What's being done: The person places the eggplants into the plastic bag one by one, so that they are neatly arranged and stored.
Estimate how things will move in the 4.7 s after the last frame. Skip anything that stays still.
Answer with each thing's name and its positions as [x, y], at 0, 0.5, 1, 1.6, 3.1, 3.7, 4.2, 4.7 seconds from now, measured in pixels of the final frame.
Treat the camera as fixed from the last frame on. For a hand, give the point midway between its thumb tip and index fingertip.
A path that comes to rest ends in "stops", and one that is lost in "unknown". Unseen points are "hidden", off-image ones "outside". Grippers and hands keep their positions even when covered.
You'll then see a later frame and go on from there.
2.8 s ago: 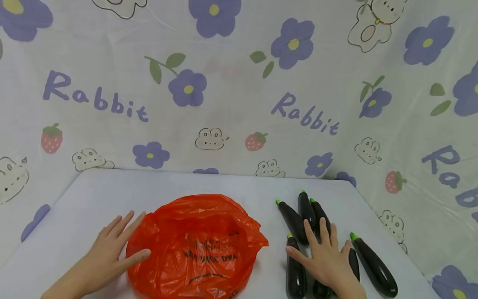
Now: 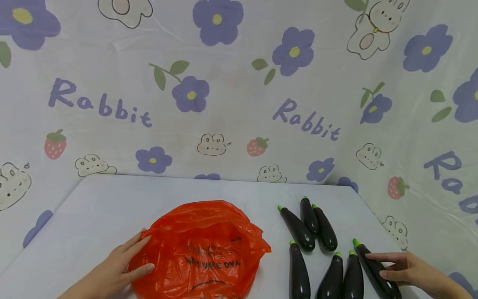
dark eggplant with green stem: [378, 273] [378, 273] [378, 274] [376, 267] [311, 243] [261, 253] [230, 268] [195, 273]
right hand: [365, 253] [365, 253] [365, 254] [362, 247] [309, 223] [263, 230] [232, 242] [201, 247]

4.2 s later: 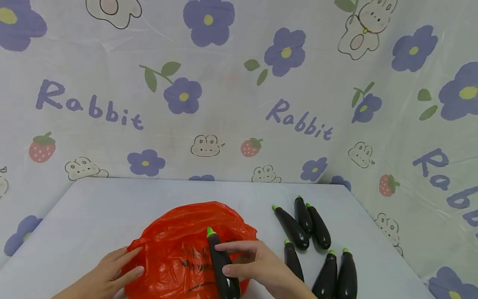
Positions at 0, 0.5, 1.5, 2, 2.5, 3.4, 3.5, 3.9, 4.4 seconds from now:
dark eggplant with green stem: [225, 271] [190, 276] [164, 267] stops
right hand: [227, 245] [196, 250] [176, 250] [173, 248] [172, 249] [170, 248] [173, 245] [192, 238] [236, 228]

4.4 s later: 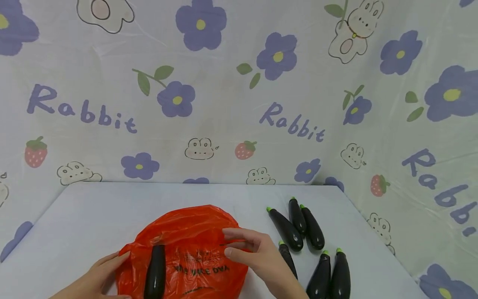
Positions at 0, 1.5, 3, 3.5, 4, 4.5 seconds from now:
right hand: [230, 230] [340, 236] [334, 243] [332, 247] stops

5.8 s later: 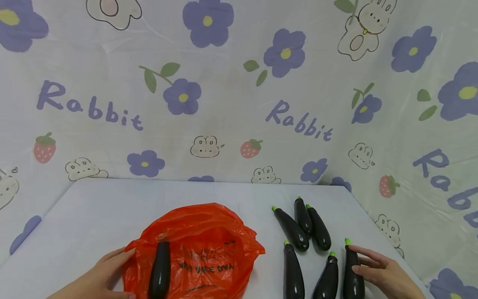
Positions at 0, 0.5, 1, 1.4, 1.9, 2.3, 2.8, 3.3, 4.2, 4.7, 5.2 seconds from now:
dark eggplant with green stem: [353, 272] [354, 266] [350, 260] [344, 256] [312, 250] [280, 252] [234, 262] [200, 276] [184, 267] [177, 269] [178, 270]
right hand: [343, 244] [349, 236] [348, 231] [343, 226] [315, 222] [285, 222] [242, 228] [207, 242] [192, 238] [186, 243] [186, 246]

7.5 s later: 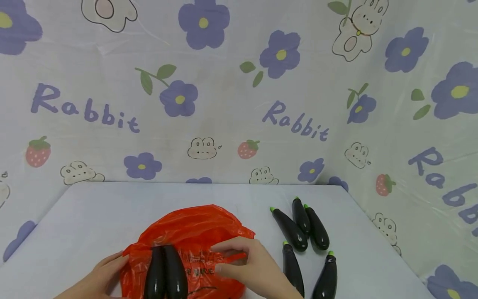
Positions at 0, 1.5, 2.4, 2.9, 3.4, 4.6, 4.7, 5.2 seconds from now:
right hand: [220, 247] [328, 240] [321, 250] [320, 251] [318, 252] [320, 253] [320, 253] [322, 249]

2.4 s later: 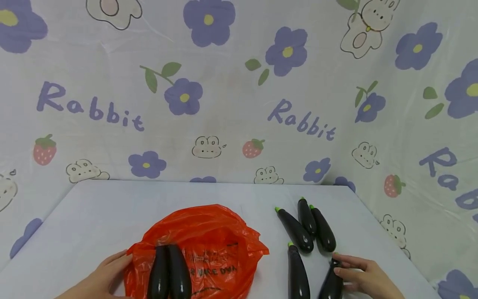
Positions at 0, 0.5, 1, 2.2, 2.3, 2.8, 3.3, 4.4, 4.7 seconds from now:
dark eggplant with green stem: [332, 282] [332, 281] [332, 281] [335, 277] [335, 277] [336, 275] [337, 272] stops

